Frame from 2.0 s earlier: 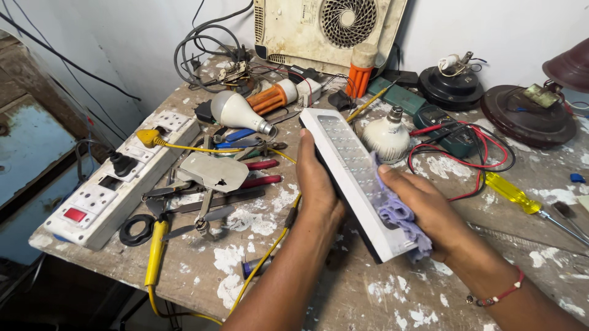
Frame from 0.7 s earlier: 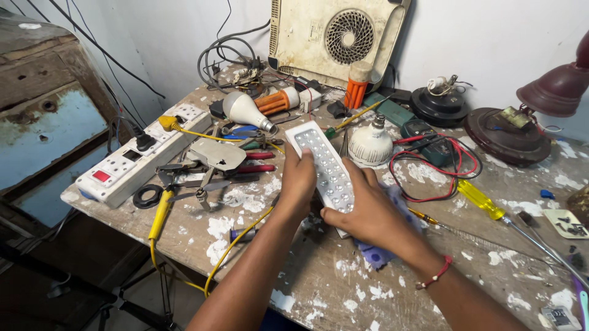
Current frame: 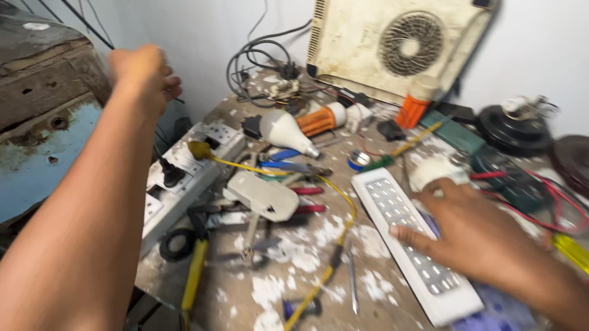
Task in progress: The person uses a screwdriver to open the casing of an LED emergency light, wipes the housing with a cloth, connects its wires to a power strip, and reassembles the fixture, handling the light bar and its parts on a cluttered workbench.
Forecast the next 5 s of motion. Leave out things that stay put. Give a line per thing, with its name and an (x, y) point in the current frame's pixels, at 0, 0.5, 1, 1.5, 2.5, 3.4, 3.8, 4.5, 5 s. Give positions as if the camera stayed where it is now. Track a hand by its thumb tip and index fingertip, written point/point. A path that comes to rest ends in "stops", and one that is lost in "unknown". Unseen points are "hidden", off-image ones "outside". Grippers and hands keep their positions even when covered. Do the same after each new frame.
white LED emergency light: (414, 244) (399, 217) stops
black power cord: hidden hidden hidden (240, 69) (333, 45) outside outside (382, 210) outside
left hand: (158, 42)/(163, 48) (210, 70)/(205, 71) (237, 65)/(240, 59) (239, 63)/(235, 60) outside (366, 146)/(356, 143) (448, 205)/(427, 158) (379, 235)/(379, 214) (255, 177)/(274, 179)
right hand: (397, 232)/(412, 201) (286, 103)/(293, 103) (285, 109)/(293, 105) (294, 99)/(302, 96) (324, 40)/(341, 12) outside outside (456, 112)/(423, 121) (281, 192)/(284, 195)

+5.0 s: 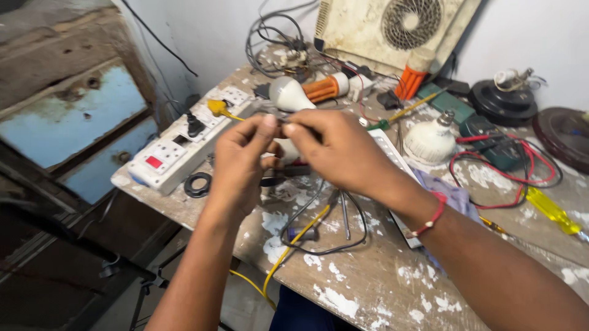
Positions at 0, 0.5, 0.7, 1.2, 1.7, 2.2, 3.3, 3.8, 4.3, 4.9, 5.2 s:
white LED emergency light: (394, 164) (394, 164) (394, 164) (394, 164) (394, 164) (394, 164) (394, 164) (394, 164) (394, 164) (391, 187) (399, 181)
black power cord: (318, 250) (318, 249) (307, 244) (291, 182) (295, 162) (292, 152) (271, 126) (268, 108) (287, 102) (286, 112) (288, 115)
left hand: (268, 118)/(283, 124) (235, 118)/(243, 133) (241, 126)/(248, 139) (199, 141)/(181, 128) (201, 125)/(186, 112) (204, 112)/(188, 97) (212, 117)/(198, 102) (292, 142)/(293, 126) (367, 116)/(355, 143) (361, 136)/(352, 140) (360, 151)/(352, 151)
right hand: (289, 128)/(291, 135) (255, 139)/(260, 130) (251, 122)/(249, 111) (257, 86)/(254, 79) (247, 77)/(240, 74) (244, 79)/(237, 79) (264, 71)/(264, 51) (345, 191)/(344, 179) (374, 173)/(362, 158) (374, 191)/(414, 144) (386, 187)/(410, 156)

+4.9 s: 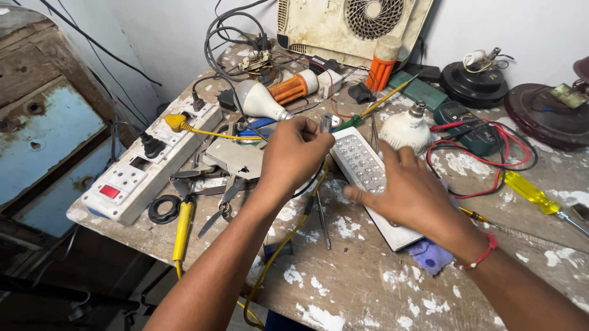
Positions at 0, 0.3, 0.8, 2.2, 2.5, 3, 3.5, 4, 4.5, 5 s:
white LED emergency light: (370, 181) (378, 174) (379, 149) (396, 150) (397, 152) (396, 156) (398, 167) (393, 174) (396, 173) (387, 172)
black power cord: (247, 120) (248, 123) (248, 113) (245, 112) (246, 111) (244, 111) (242, 112) (234, 111) (229, 109) (229, 108)
left hand: (327, 137)/(320, 141) (328, 153)/(321, 153) (339, 136)/(338, 128) (336, 142)/(338, 130) (338, 145)/(339, 132) (335, 139)/(336, 127) (338, 139)/(339, 125) (344, 150)/(328, 141) (355, 171)/(342, 154) (332, 158)/(308, 136)
right hand: (348, 192)/(385, 138) (361, 185)/(384, 150) (377, 160)/(373, 143) (380, 181)/(401, 128) (378, 181)/(398, 129) (376, 181)/(391, 135) (384, 183)/(387, 155) (389, 192)/(375, 151) (399, 201)/(370, 147) (378, 191)/(372, 152)

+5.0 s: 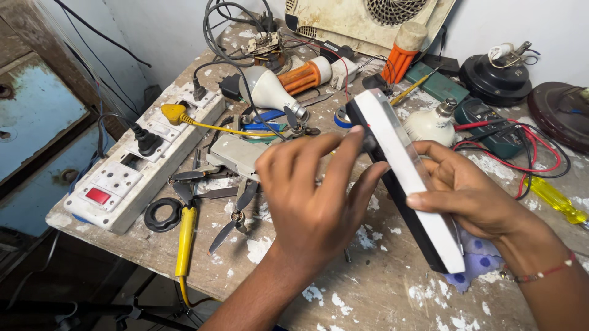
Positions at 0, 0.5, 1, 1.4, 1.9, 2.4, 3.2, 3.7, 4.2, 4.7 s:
white LED emergency light: (407, 175) (384, 157) (373, 173) (384, 183) (410, 172) (414, 179) (397, 183) (392, 182) (379, 169) (391, 174)
black power cord: (253, 106) (271, 100) (292, 83) (287, 84) (265, 101) (258, 104) (257, 96) (262, 97) (266, 98) (261, 99)
left hand: (377, 171)/(352, 145) (371, 159)/(373, 161) (352, 153)/(354, 160) (357, 159)/(357, 169) (364, 161)/(358, 156) (351, 153)/(345, 141) (336, 158)/(332, 147) (334, 160)/(333, 147) (332, 163)/(330, 152) (344, 161)/(335, 146)
right hand: (410, 201)/(398, 155) (384, 199)/(420, 131) (381, 196)/(405, 123) (388, 189)/(394, 128) (425, 163)/(404, 122) (436, 161)/(401, 126) (410, 171)/(388, 132) (362, 199)/(389, 134) (356, 205)/(412, 128) (371, 184)/(402, 122)

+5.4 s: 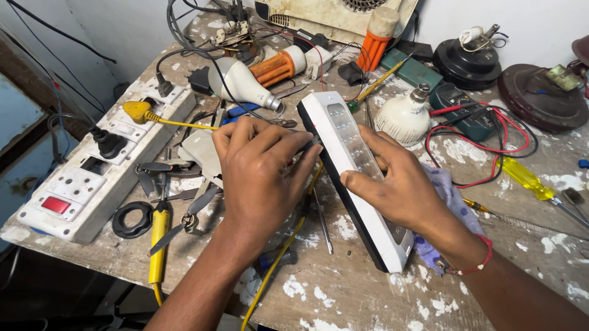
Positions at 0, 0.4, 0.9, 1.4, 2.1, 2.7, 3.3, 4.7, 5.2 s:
white LED emergency light: (356, 175) (358, 177) (368, 183) (365, 180) (366, 181) (351, 189) (358, 195) (377, 194) (368, 202)
left hand: (315, 151)/(306, 139) (325, 155)/(314, 141) (337, 172)/(326, 156) (339, 182)/(326, 164) (298, 163)/(292, 124) (272, 135)/(276, 120) (282, 143)/(275, 124) (301, 171)/(309, 131) (311, 181)/(320, 140)
right hand: (344, 177)/(356, 127) (356, 178)/(357, 135) (371, 189)/(347, 138) (375, 194)/(351, 138) (385, 187)/(348, 147) (351, 188)/(336, 141) (351, 184)/(335, 146) (359, 216)/(345, 171) (363, 226)/(370, 195)

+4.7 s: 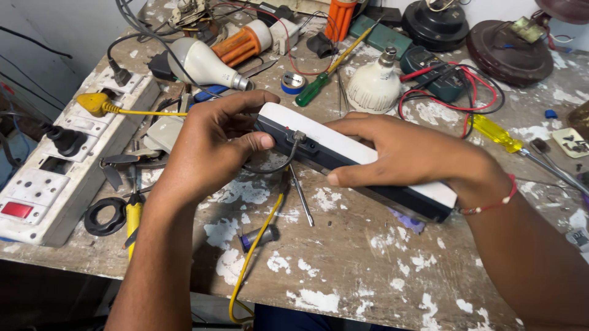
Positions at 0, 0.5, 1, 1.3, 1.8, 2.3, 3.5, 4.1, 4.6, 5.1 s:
white LED emergency light: (350, 158) (341, 167) (351, 182) (351, 183) (353, 184) (353, 185) (352, 179) (342, 167) (335, 164) (335, 163)
black power cord: (189, 78) (189, 78) (189, 78) (189, 78) (189, 78) (189, 78) (189, 78) (204, 82) stops
left hand: (272, 143)/(276, 102) (283, 153)/(287, 110) (292, 160)/(295, 118) (293, 161)/(294, 119) (293, 161)/(292, 118) (290, 163)/(291, 119) (267, 139)/(272, 132) (306, 155)/(292, 138) (300, 154)/(285, 140) (299, 152)/(284, 137)
right hand: (333, 181)/(317, 140) (338, 191)/(343, 161) (343, 201)/(358, 179) (338, 201)/(352, 178) (329, 198)/(348, 173) (326, 200)/(349, 174) (313, 183)/(337, 127) (316, 172)/(343, 112) (309, 170)/(337, 109) (312, 168)/(337, 101)

